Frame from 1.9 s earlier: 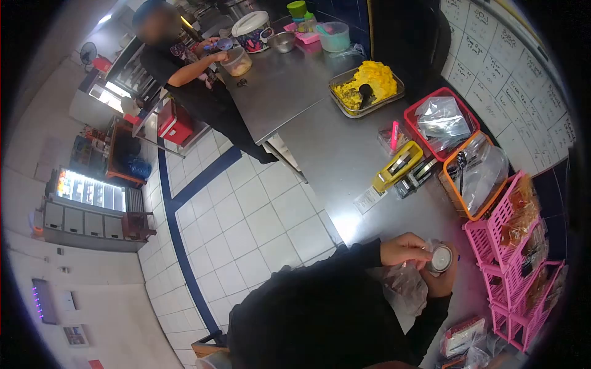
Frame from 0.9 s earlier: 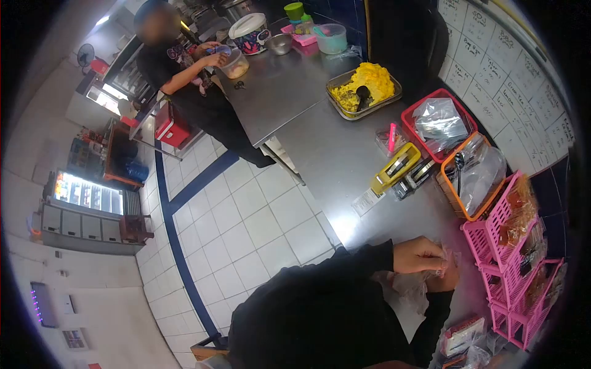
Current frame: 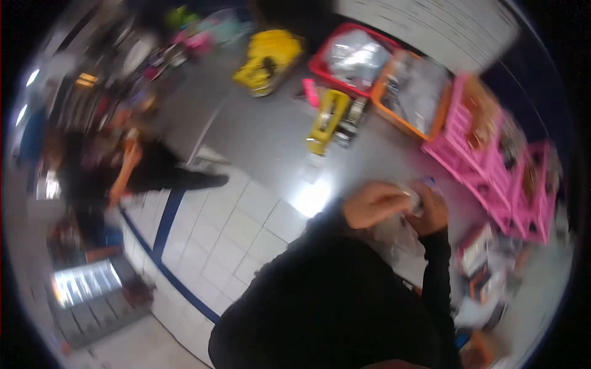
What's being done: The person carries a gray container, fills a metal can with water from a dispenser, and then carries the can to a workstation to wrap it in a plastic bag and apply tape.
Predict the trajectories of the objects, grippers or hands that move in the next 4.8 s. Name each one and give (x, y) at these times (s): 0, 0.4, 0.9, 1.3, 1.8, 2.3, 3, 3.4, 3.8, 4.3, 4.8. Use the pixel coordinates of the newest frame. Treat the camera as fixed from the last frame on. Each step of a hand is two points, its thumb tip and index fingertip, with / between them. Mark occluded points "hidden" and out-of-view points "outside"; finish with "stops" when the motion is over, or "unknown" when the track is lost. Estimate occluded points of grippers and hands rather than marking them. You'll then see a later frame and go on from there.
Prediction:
silver metal can with label: (413, 200) (456, 233) (456, 319) outside outside outside (412, 353) (412, 352) outside stops
small piece of clear plastic wrap: (408, 192) (416, 265) (414, 310) (412, 329) hidden hidden hidden hidden hidden hidden hidden
left hand: (406, 201)/(407, 209) (353, 173)/(361, 175) (437, 305)/(445, 303) (411, 331)/(418, 325) (412, 319)/(417, 316) (407, 337)/(410, 335) (416, 355)/(407, 354) (417, 356)/(412, 349) outside stops
right hand: (409, 208)/(417, 184) (443, 244)/(471, 225) (450, 317)/(461, 324) outside outside outside outside outside outside outside outside

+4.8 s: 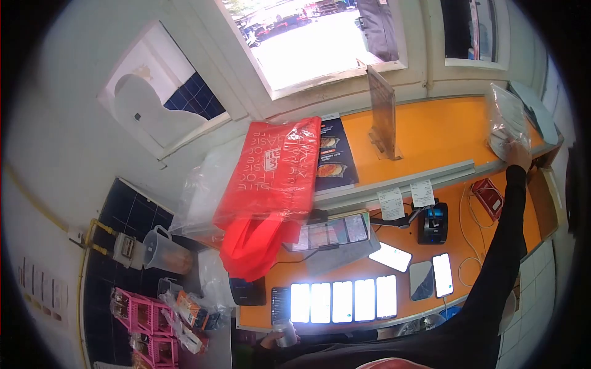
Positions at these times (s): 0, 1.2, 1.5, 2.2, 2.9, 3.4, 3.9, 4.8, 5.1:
silver metal can with label: (285, 334) (286, 336) (286, 337) (284, 336) (302, 303) (238, 305) (210, 326) (206, 317) (215, 330)
white tissue: hidden hidden hidden hidden (308, 296) (232, 311) (226, 310) (195, 329) (215, 322)
left hand: (281, 333)/(292, 326) (283, 334)/(294, 328) (281, 334)/(293, 328) (280, 335)/(292, 329) (303, 311)/(303, 290) (243, 304)/(235, 293) (197, 317)/(210, 310) (192, 311)/(211, 309) (199, 315)/(215, 316)
right hand: (513, 143)/(514, 143) (512, 143)/(514, 141) (511, 145)/(511, 137) (521, 151)/(523, 144) (322, 290)/(312, 278) (237, 322)/(234, 301) (224, 318)/(229, 306) (209, 338)/(198, 327) (222, 332)/(216, 321)

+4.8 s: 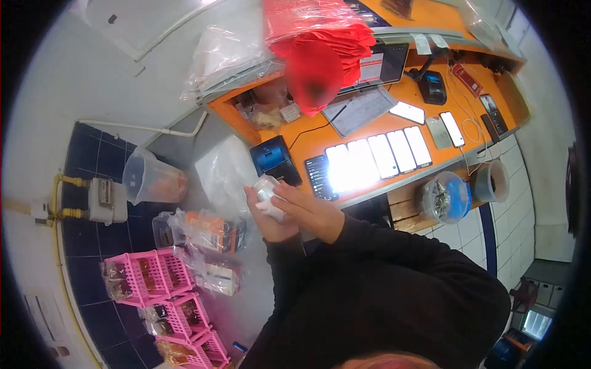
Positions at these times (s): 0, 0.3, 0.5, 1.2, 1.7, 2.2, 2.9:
silver metal can with label: (269, 194) (288, 207) (289, 210) (286, 206) (276, 210) (283, 221) (276, 214)
white tissue: (271, 208) (302, 178) (287, 186) (307, 178) (301, 222) (269, 210) (275, 199)
left hand: (246, 193)/(270, 180) (257, 196)/(283, 184) (263, 204)/(279, 187) (255, 197)/(279, 182) (246, 204)/(270, 184) (258, 207)/(271, 193) (243, 211)/(264, 194)
right hand: (295, 214)/(279, 196) (316, 189)/(305, 173) (305, 196)/(289, 185) (317, 187)/(308, 173) (312, 215)/(296, 207) (289, 219)/(278, 206) (287, 195)/(278, 185)

